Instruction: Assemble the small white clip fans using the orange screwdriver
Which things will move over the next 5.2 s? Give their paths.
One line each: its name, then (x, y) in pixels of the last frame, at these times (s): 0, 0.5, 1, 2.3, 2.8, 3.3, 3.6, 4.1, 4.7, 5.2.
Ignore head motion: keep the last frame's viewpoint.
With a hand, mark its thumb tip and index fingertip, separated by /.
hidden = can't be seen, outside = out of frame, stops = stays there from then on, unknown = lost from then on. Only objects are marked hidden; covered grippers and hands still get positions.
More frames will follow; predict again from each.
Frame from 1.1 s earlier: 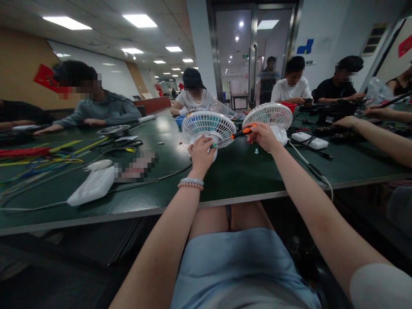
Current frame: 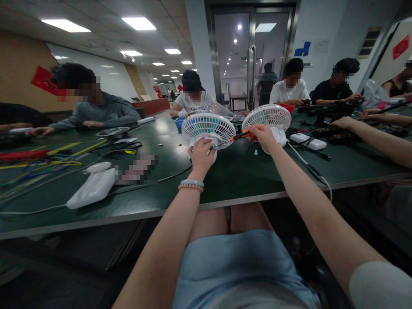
orange and black screwdriver: (241, 136) (241, 136) (241, 136) (242, 137) (242, 136) (242, 136) (242, 137) (244, 144) (245, 163) (255, 163)
right hand: (248, 126)/(247, 133) (246, 129)/(247, 132) (248, 127)/(249, 132) (245, 129)/(246, 133) (247, 130)/(247, 132) (250, 127)/(248, 131) (249, 126)/(246, 132) (243, 140)/(248, 146) (235, 163)/(242, 172) (245, 164)/(256, 169)

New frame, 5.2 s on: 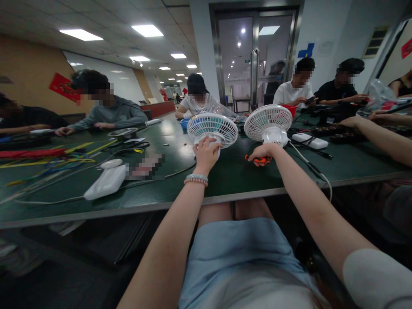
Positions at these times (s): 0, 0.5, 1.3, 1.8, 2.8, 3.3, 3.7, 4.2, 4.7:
left hand: (218, 149)/(222, 147) (217, 149)/(221, 142) (218, 151)/(202, 135) (218, 153)/(193, 138) (216, 156)/(211, 136) (217, 155)/(216, 137) (217, 155)/(202, 137) (212, 152)/(193, 141) (216, 150)/(194, 138)
right hand: (246, 161)/(257, 166) (252, 164)/(259, 162) (247, 161)/(260, 163) (239, 143)/(245, 145) (219, 156)/(218, 151) (219, 157)/(219, 158) (222, 161)/(217, 159) stops

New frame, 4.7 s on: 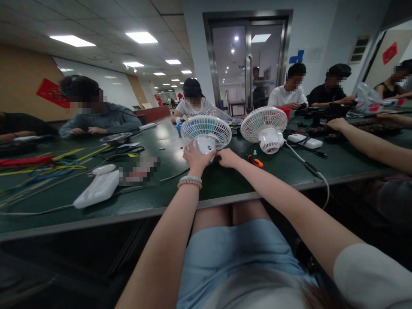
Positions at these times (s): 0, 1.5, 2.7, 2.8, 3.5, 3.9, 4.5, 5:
left hand: (214, 152)/(192, 141) (208, 149)/(193, 140) (207, 148)/(192, 138) (207, 148)/(192, 138) (261, 153)/(254, 145) (262, 155)/(260, 150) (255, 155)/(256, 154) (250, 155)/(252, 152)

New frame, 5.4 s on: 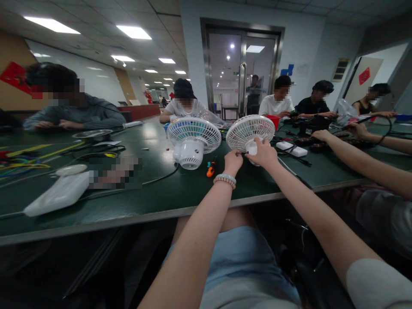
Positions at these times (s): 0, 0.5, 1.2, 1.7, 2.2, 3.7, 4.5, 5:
right hand: (248, 155)/(256, 139) (257, 117)/(258, 125) (245, 144)/(244, 146) (249, 139)/(249, 143) (248, 140)/(248, 144) (246, 142)/(246, 146) (248, 144)/(246, 146) (248, 153)/(246, 152)

